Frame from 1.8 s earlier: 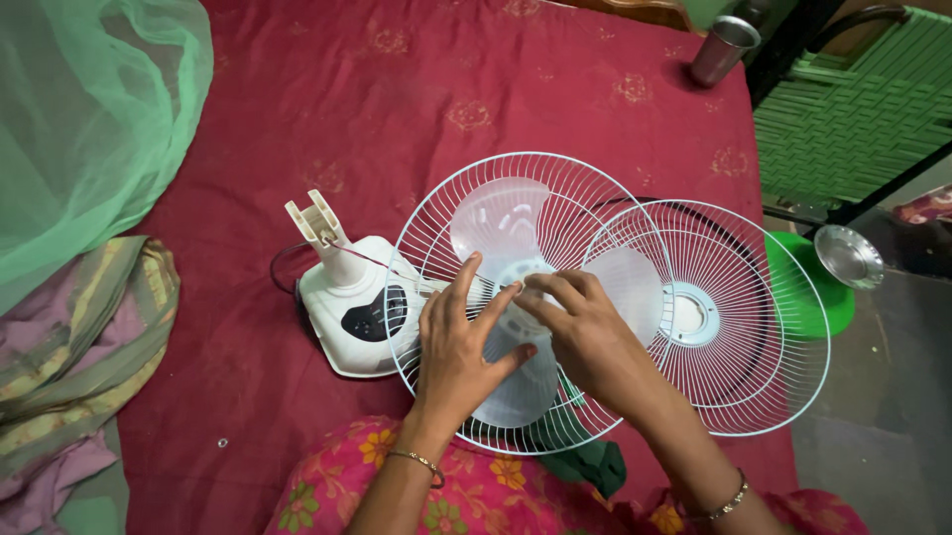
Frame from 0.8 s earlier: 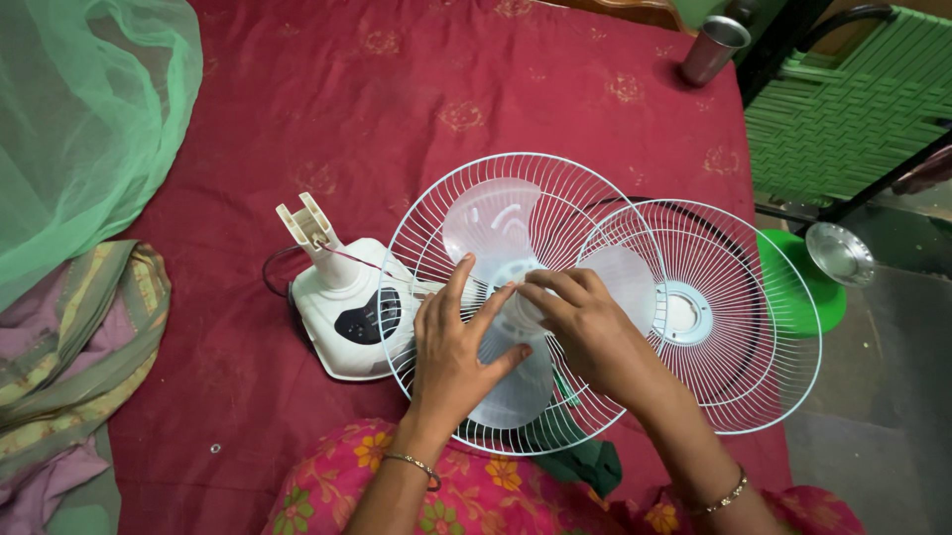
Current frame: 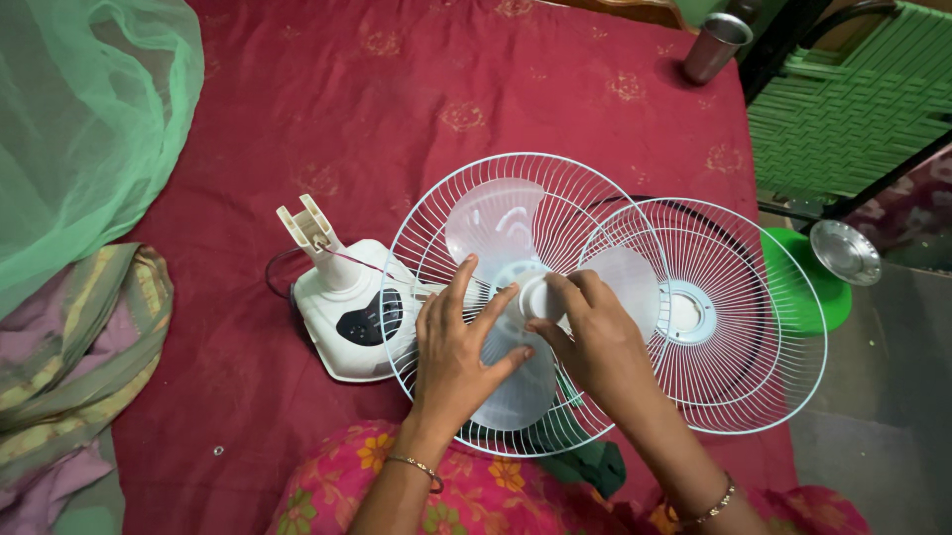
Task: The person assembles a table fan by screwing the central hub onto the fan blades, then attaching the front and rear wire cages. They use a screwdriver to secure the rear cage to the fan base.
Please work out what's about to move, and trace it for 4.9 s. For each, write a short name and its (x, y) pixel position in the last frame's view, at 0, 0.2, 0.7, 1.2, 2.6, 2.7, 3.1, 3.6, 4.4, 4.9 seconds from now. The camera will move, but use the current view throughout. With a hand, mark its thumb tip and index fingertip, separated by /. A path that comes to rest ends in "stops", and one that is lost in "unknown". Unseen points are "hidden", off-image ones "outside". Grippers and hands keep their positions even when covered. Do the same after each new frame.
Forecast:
right hand: (531, 326)/(549, 277) (541, 327)/(540, 276) (579, 336)/(523, 288) (513, 325)/(565, 294) (549, 329)/(529, 289) (553, 333)/(529, 293) (531, 342)/(555, 265) (534, 328)/(551, 276) (531, 344)/(552, 268) (534, 331)/(555, 282)

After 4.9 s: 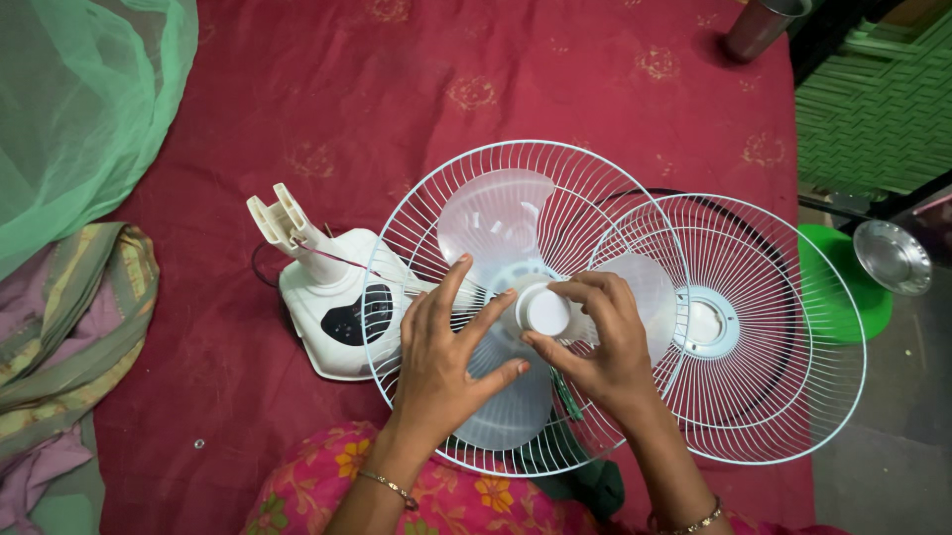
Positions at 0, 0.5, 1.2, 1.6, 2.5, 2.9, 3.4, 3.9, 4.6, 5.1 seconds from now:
right hand: (528, 342)/(555, 288) (538, 341)/(560, 279) (537, 357)/(555, 274) (535, 359)/(554, 269) (530, 353)/(554, 283) (529, 354)/(554, 286) (527, 355)/(559, 273) (515, 338)/(553, 281) (542, 350)/(526, 293) (528, 335)/(543, 284)

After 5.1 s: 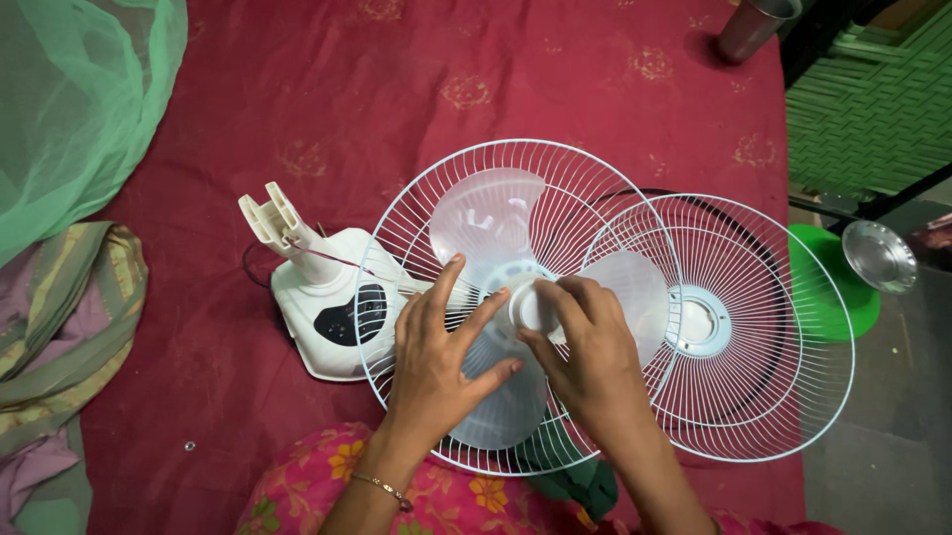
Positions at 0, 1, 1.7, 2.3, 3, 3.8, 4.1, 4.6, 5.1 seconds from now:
left hand: (518, 369)/(507, 292) (519, 369)/(504, 291) (519, 368)/(505, 292) (516, 368)/(506, 291) (515, 370)/(506, 293) (516, 371)/(505, 294) (519, 368)/(505, 292) (527, 366)/(509, 303) (554, 347)/(528, 298)
right hand: (524, 334)/(539, 282) (536, 342)/(528, 284) (527, 335)/(546, 286) (520, 336)/(550, 288) (518, 334)/(547, 285) (527, 345)/(537, 283) (534, 344)/(534, 281) (599, 297)/(613, 259) (598, 296)/(614, 270)

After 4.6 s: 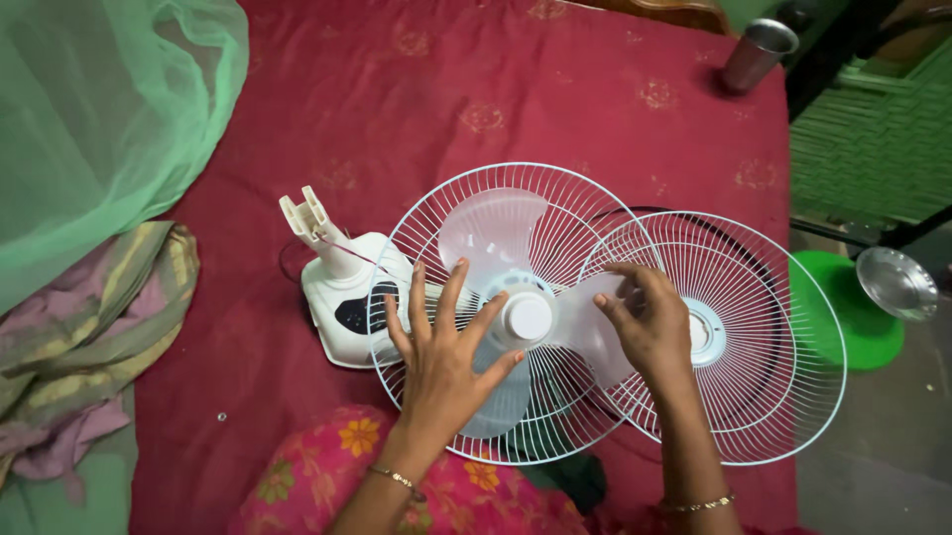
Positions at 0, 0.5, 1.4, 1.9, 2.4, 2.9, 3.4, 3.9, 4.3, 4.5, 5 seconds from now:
left hand: (521, 361)/(506, 301) (545, 343)/(523, 297) (527, 342)/(535, 292) (540, 342)/(522, 300) (546, 333)/(508, 307) (547, 350)/(511, 313) (529, 349)/(548, 297) (537, 349)/(536, 304) (538, 341)/(529, 294) (538, 339)/(525, 295) (547, 326)/(521, 292)

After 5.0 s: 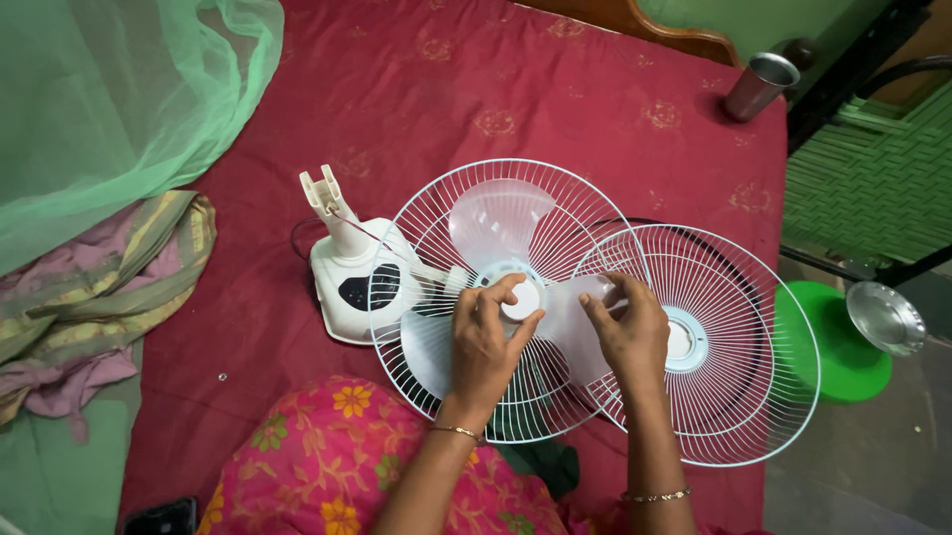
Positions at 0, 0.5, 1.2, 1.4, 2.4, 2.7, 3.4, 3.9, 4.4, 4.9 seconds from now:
white plastic hub cap: (521, 299) (519, 305) (519, 307) (519, 307) (520, 302) (521, 300) (523, 302) (522, 312) (529, 223) (529, 223)
fan head with blades and rear wire cage: (509, 300) (510, 303) (509, 304) (510, 303) (510, 300) (509, 301) (508, 315) (505, 331) (505, 329) (501, 287)
left hand: (539, 316)/(516, 280) (544, 315)/(515, 293) (534, 340)/(520, 276) (533, 336)/(518, 261) (537, 330)/(511, 281) (538, 325)/(514, 276) (537, 333)/(515, 287) (525, 341)/(493, 276) (421, 289)/(395, 255) (423, 284)/(386, 253)
right hand: (583, 300)/(605, 278) (582, 302)/(601, 281) (583, 304)/(600, 283) (583, 304)/(600, 282) (584, 303)/(606, 284) (586, 304)/(609, 286) (586, 330)/(611, 307) (585, 349)/(623, 322) (620, 346)/(663, 333) (630, 313)/(670, 297)

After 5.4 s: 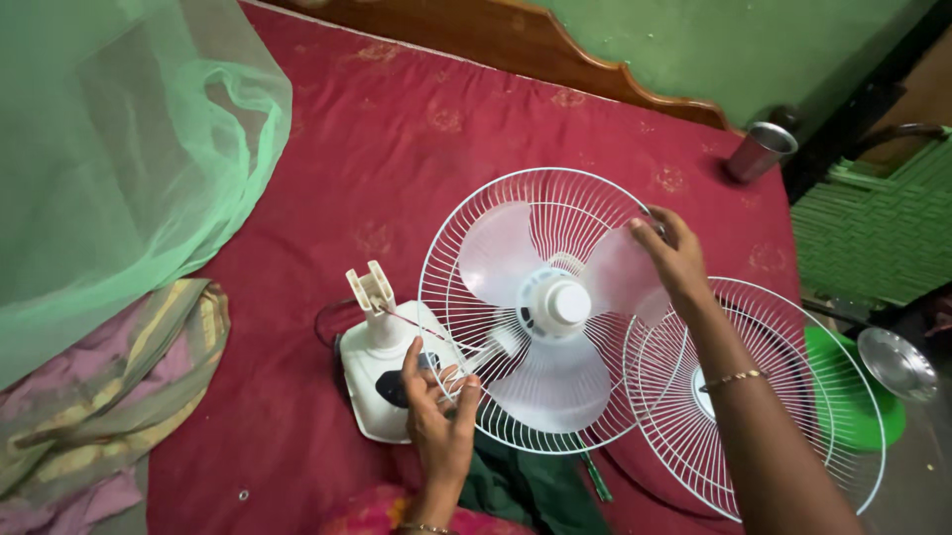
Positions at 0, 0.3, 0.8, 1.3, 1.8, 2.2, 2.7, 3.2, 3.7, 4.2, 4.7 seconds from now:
fan head with blades and rear wire cage: (553, 306) (552, 306) (566, 323) (583, 334) stops
front wire cage with round badge: (729, 392) (729, 392) (729, 392) (729, 392) (729, 392) (729, 392) (729, 392) (738, 392) (821, 414) (919, 349) (827, 355)
left hand: (476, 380)/(415, 341) (468, 377)/(425, 341) (472, 385)/(434, 345) (541, 433)/(528, 384) (575, 467)/(567, 405) (604, 466)/(588, 403) (630, 467)/(621, 401) (628, 475)/(619, 408) (634, 493)/(623, 422) (627, 499)/(615, 426) (648, 488)/(625, 416)
right hand: (638, 224)/(648, 209) (634, 230)/(640, 219) (664, 273)/(694, 244) (719, 445)/(752, 394) (686, 453)/(719, 406) (660, 460)/(682, 409) (634, 465)/(653, 411) (676, 457)/(655, 418) (775, 457)/(757, 445) (879, 439)/(885, 423) (888, 437)/(895, 422)

